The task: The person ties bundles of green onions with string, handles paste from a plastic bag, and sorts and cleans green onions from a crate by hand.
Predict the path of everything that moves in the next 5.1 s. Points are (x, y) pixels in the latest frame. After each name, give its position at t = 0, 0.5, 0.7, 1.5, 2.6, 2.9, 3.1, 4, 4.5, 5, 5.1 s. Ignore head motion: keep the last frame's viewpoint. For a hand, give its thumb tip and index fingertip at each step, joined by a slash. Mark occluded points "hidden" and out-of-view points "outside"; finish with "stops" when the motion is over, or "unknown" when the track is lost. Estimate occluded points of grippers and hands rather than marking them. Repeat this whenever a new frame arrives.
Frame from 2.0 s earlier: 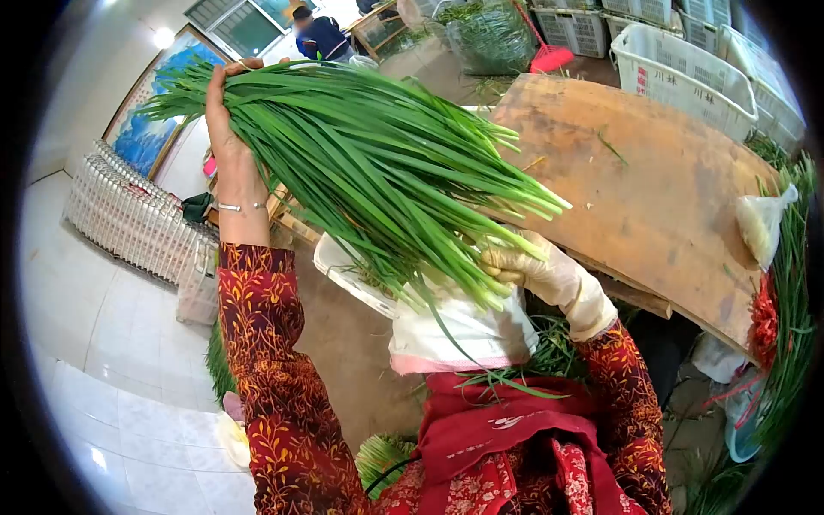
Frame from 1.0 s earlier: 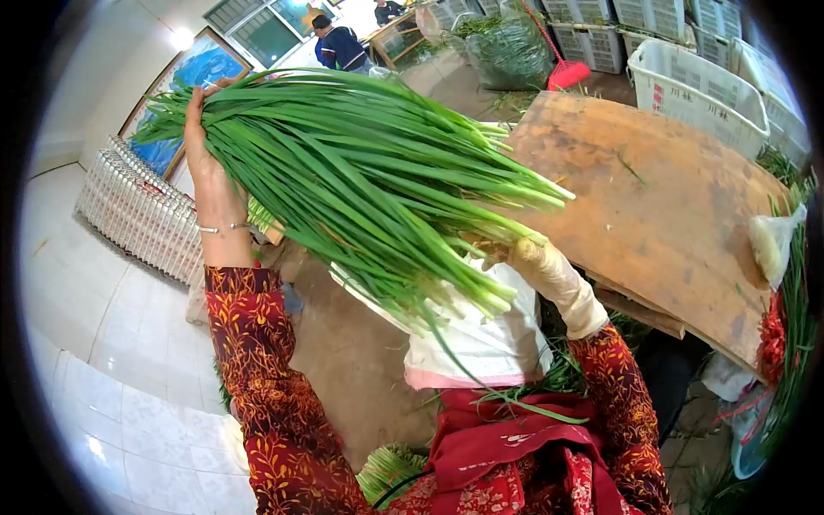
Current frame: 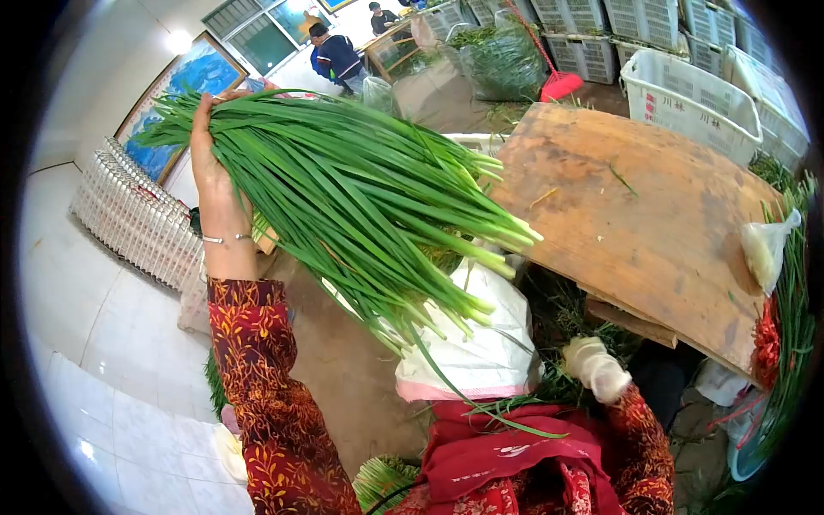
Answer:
large bunch of green onions: (345, 193) (356, 181) (362, 184) (347, 193) (354, 181) (343, 189) (318, 198) (342, 195) (351, 192) (431, 129) (485, 108)
small bunch of green onions: hidden hidden hidden hidden hidden hidden (499, 314) (495, 205) (496, 215) (561, 335) (560, 333)
left hand: (209, 98)/(230, 95) (209, 79)/(231, 82) (207, 82)/(224, 86) (215, 88)/(237, 85) (202, 83)/(225, 79) (202, 87)/(218, 93) (189, 98)/(202, 104) (228, 86)/(246, 92) (219, 88)/(238, 90) outside outside
right hand: (548, 339)/(543, 328) (510, 227)/(486, 220) (523, 222)/(506, 213) (552, 338)/(546, 331) (467, 273)/(462, 247) (515, 308)/(510, 321) (573, 337)/(568, 355) (481, 270)/(475, 251) (511, 288)/(513, 279) (577, 374)/(584, 373) (575, 375)/(582, 373)

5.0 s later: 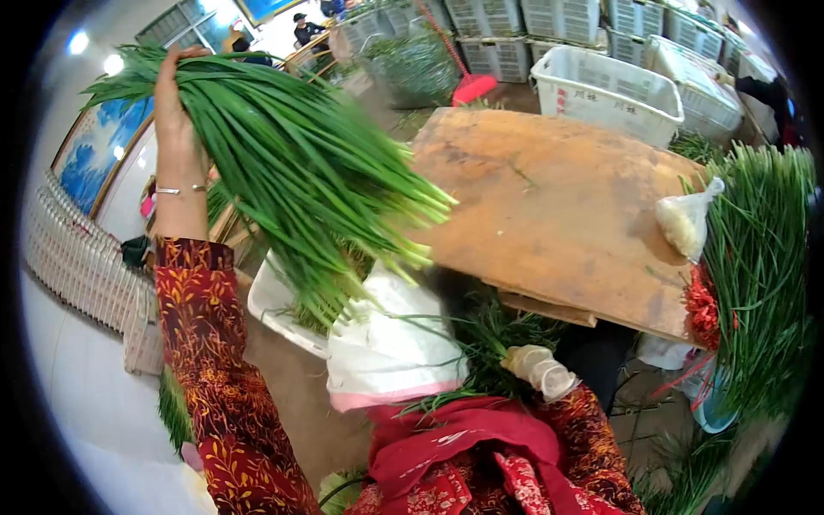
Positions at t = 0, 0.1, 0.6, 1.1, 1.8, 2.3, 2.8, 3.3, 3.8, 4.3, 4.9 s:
large bunch of green onions: (303, 161) (349, 134) (476, 134) (487, 169) (487, 169) (487, 169) (487, 169) (487, 169) (487, 169) (519, 159) (526, 156)
small bunch of green onions: (474, 332) (472, 330) (473, 345) (450, 325) (422, 304) (395, 280) (404, 300) (407, 208) (418, 183) hidden hidden
left hand: (185, 44)/(205, 46) (231, 15)/(253, 16) (448, 22)/(431, 26) (462, 298)/(474, 274) (436, 296)/(443, 290) (412, 261)/(413, 254) (447, 315)/(451, 295) (424, 236)/(434, 233) (425, 201)/(411, 184) (512, 172)/(499, 149) (317, 236)/(313, 226)
right hand: (497, 367)/(505, 364) (495, 368)/(504, 365) (497, 365)/(506, 363) (477, 347)/(486, 343) (512, 295)/(515, 310) (510, 319)/(512, 291) (469, 312)/(473, 306) (554, 218)/(561, 219) (540, 212)/(555, 215) (540, 172)/(551, 157) (476, 229)/(481, 215)

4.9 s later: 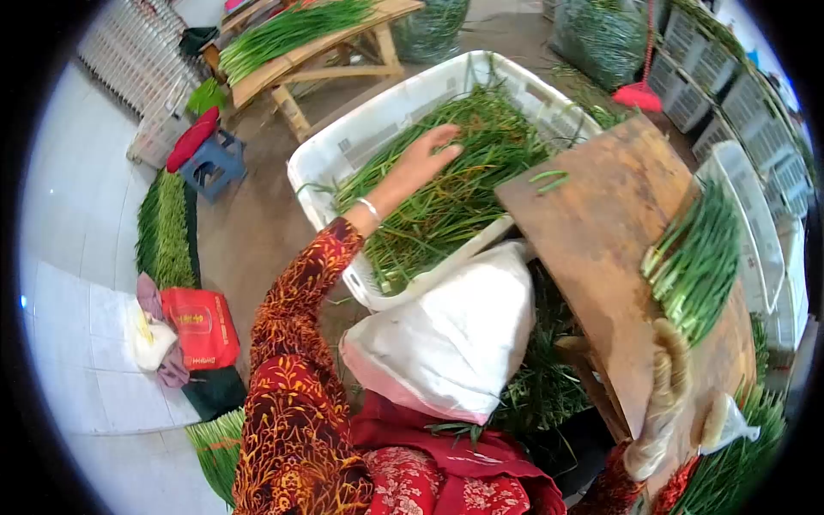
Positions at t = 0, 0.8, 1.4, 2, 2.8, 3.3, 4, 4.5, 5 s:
handful of untrimmed green onions: hidden hidden (433, 173) (433, 173) (470, 173) (391, 149) (450, 150) (467, 209) (467, 209)
left hand: (465, 158)/(460, 135) (428, 186)/(425, 169) (480, 237)/(465, 202) (489, 237)/(482, 198) (474, 200)/(465, 171) (402, 131)/(394, 126) (466, 172)/(444, 148) (396, 152)/(393, 155) (382, 197)/(368, 201)
right hand: (665, 352)/(668, 328) (600, 321)/(596, 314) (598, 323)/(597, 315) (598, 320)/(597, 312) (598, 321)/(596, 312) (598, 320)/(596, 313) (594, 316)/(593, 307) (600, 323)/(602, 313) (595, 317)/(597, 308)

